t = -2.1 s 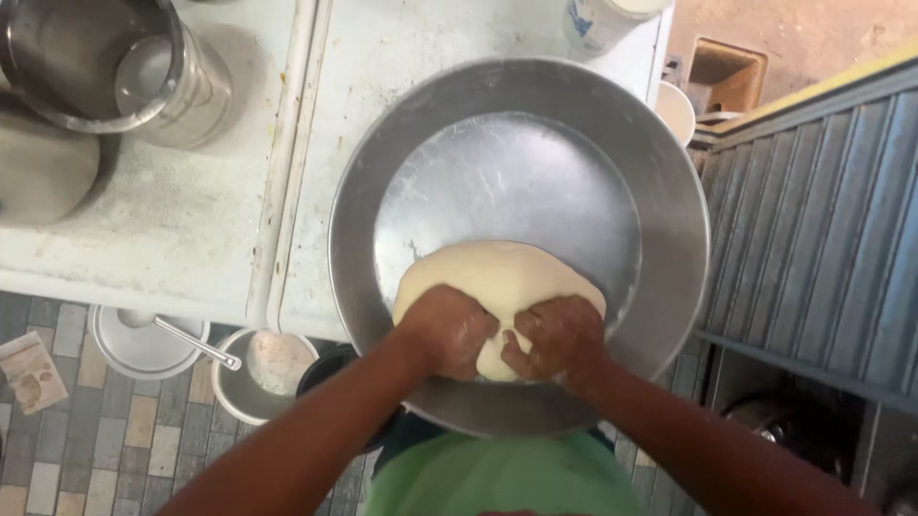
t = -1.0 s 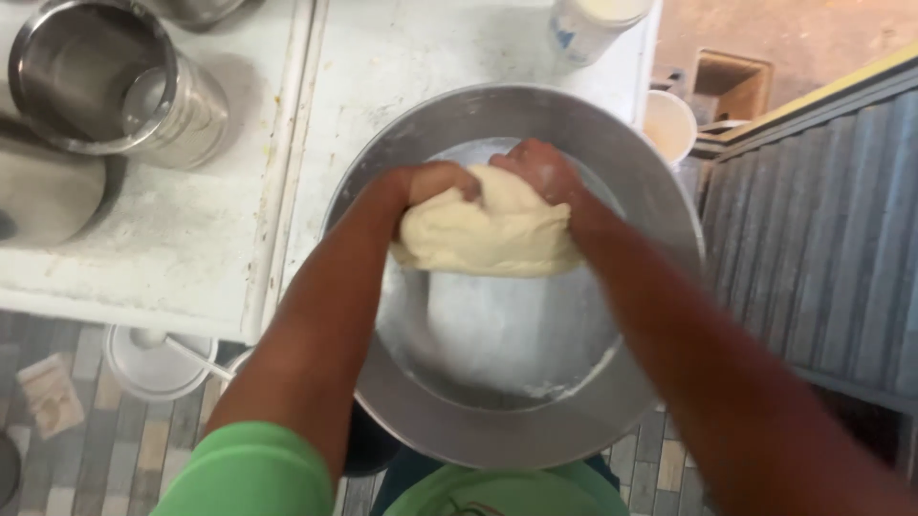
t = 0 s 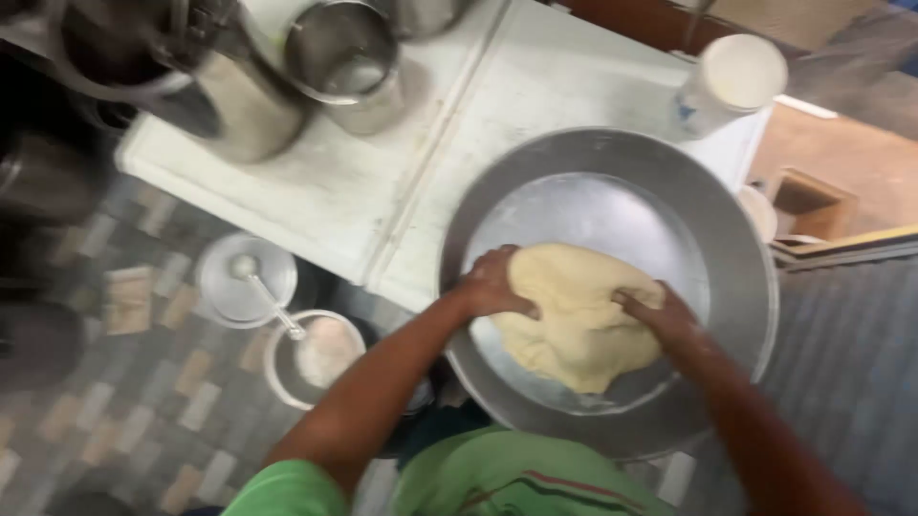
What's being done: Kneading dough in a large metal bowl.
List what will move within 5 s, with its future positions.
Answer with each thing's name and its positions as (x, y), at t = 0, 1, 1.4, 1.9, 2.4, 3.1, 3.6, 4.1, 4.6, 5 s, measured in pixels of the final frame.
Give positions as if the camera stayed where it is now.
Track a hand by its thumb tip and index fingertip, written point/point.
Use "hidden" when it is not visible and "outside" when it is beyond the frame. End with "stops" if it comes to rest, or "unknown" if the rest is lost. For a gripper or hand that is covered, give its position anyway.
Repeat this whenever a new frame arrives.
pale lump of dough: (577, 312) (561, 290) (555, 287) (550, 298) (544, 286) (544, 286) (560, 246) (549, 241) (547, 309) (548, 270)
left hand: (509, 320)/(492, 247) (485, 309)/(484, 277) (491, 319)/(491, 278) (495, 330)/(490, 283) (521, 293)/(520, 236) (519, 298)/(518, 242) (533, 273)/(531, 244) (522, 177)/(510, 178) (520, 367)/(503, 339) (520, 232)/(513, 222)
right hand: (602, 292)/(607, 281) (507, 309)/(497, 279) (499, 327)/(495, 279) (507, 337)/(496, 288) (524, 244)/(540, 222) (521, 259)/(539, 233) (538, 245)/(547, 244) (537, 151)/(545, 161) (529, 343)/(540, 339) (530, 202)/(538, 207)

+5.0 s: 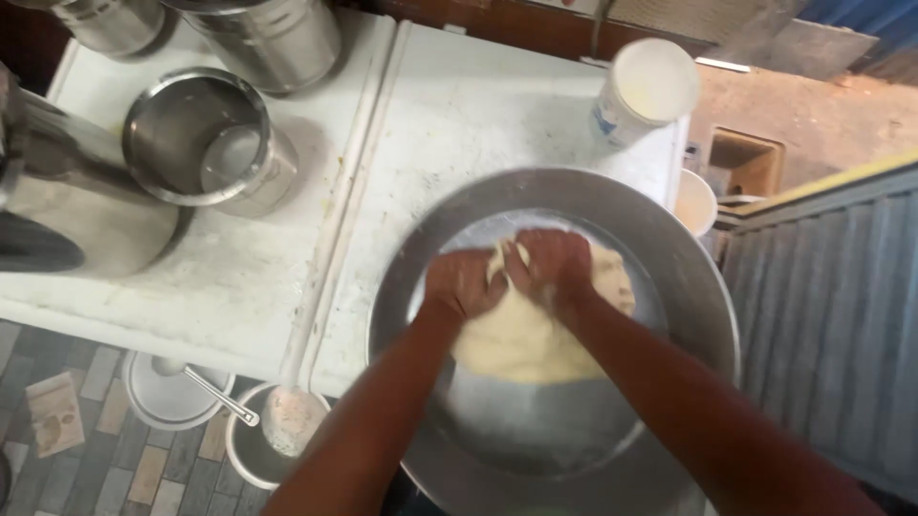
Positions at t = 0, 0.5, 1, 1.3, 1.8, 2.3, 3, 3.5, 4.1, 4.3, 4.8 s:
pale lump of dough: (535, 315) (545, 394) (525, 282) (546, 381) (548, 372) (516, 265) (539, 291) (548, 360) (501, 332) (546, 369) (534, 342)
left hand: (498, 273)/(489, 259) (512, 473)/(491, 436) (505, 249)/(479, 250) (502, 465)/(479, 433) (518, 447)/(488, 414) (475, 238)/(472, 233) (504, 277)/(486, 280) (500, 425)/(489, 337) (474, 355)/(450, 277) (500, 440)/(510, 322) (505, 314)/(515, 227)
right hand: (502, 245)/(514, 247) (519, 450)/(540, 444) (506, 231)/(526, 240) (521, 421)/(534, 407) (525, 426)/(538, 413) (485, 206)/(501, 207) (507, 261)/(520, 250) (585, 362)/(607, 322) (522, 360)/(502, 307) (547, 420)/(536, 408) (513, 309)/(517, 276)

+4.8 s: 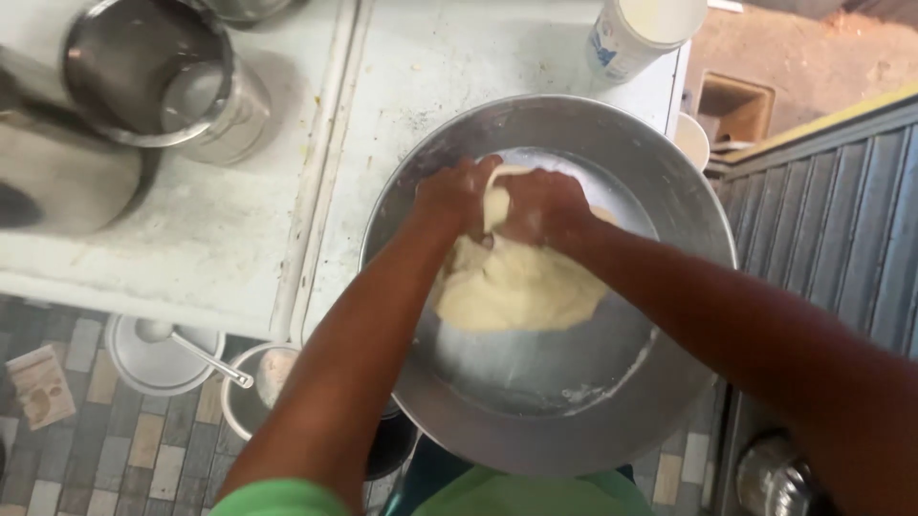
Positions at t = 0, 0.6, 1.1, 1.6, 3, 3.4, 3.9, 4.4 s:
pale lump of dough: (516, 269) (518, 280) (514, 296) (509, 257) (504, 267) (498, 269) (510, 325) (530, 241)
left hand: (488, 243)/(499, 156) (480, 261)/(490, 248) (476, 302)/(488, 285) (468, 210)/(467, 207) (464, 276)/(473, 261) (464, 311)/(450, 206) (471, 335)/(476, 292) (480, 270)/(481, 219)
right hand: (496, 233)/(501, 204) (506, 250)/(509, 220) (511, 297)/(510, 263) (504, 272)/(501, 239) (516, 283)/(515, 245) (535, 306)/(544, 201) (550, 331)/(544, 299) (563, 286)/(564, 228)

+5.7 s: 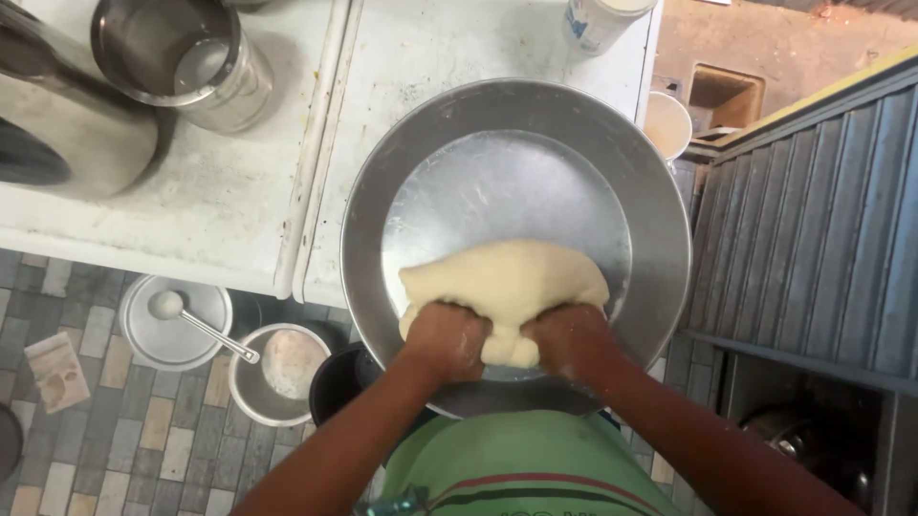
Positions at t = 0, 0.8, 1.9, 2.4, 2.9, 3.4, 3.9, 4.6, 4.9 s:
pale lump of dough: (506, 294) (502, 298) (492, 244) (505, 254) (501, 278) (486, 229) (479, 223) (494, 240) (478, 282)
left hand: (472, 353)/(474, 337) (469, 355)/(481, 326) (439, 251)/(393, 200) (438, 232)/(424, 220) (483, 391)/(490, 280) (462, 215)/(454, 220) (434, 174)/(431, 177) (427, 205)/(431, 214) (451, 309)/(431, 273)
right hand: (545, 350)/(529, 336) (534, 348)/(521, 332) (535, 246)/(569, 169) (553, 270)/(566, 236) (496, 378)/(485, 347) (472, 224)/(470, 229) (442, 166)/(449, 138) (439, 200)/(450, 194) (475, 313)/(473, 279)

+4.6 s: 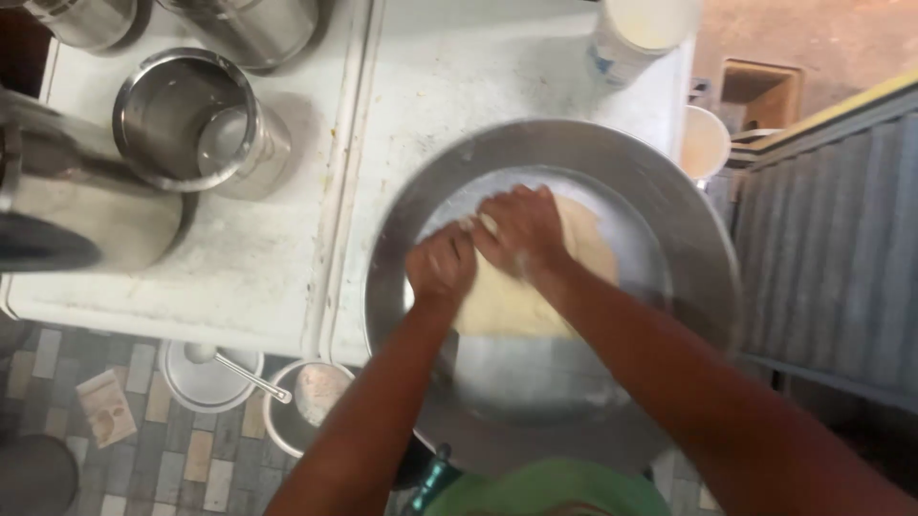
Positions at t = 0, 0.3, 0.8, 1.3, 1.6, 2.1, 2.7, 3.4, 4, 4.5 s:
pale lump of dough: (528, 272) (515, 318) (516, 277) (519, 283) (518, 322) (510, 266) (507, 349) (509, 309) (496, 276) (499, 242)
left hand: (462, 237)/(464, 244) (488, 344)/(468, 308) (513, 291)/(477, 213) (492, 272)/(486, 226) (510, 360)/(498, 312) (523, 205)/(508, 201) (506, 357)/(492, 351) (503, 277)/(490, 286) (491, 212)/(481, 233) (497, 200)/(491, 214)
right hand: (474, 233)/(484, 226) (513, 349)/(511, 315) (520, 278)/(517, 205) (540, 269)/(541, 215) (561, 310)/(557, 272) (532, 211)/(539, 202) (522, 362)/(536, 345) (522, 280)/(541, 279) (510, 215)/(522, 217) (513, 207)/(526, 213)

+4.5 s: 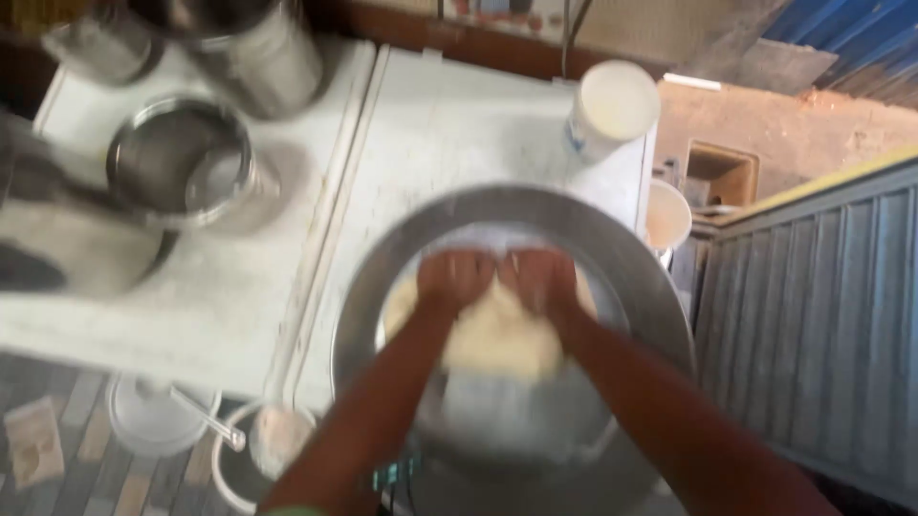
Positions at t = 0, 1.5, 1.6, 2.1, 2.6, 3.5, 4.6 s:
pale lump of dough: (491, 318) (482, 319) (504, 397) (477, 292) (506, 342) (497, 372) (473, 416)
left hand: (488, 275)/(482, 287) (480, 304)/(470, 317) (501, 415)/(493, 408) (470, 283)/(462, 295) (517, 381)/(499, 376) (446, 395)/(401, 313) (411, 363)/(412, 329)
right hand: (505, 282)/(518, 287) (506, 365)/(514, 353) (518, 449)/(518, 425) (489, 315)/(506, 311) (519, 379)/(547, 384) (558, 380)/(583, 294) (428, 499)/(421, 449)

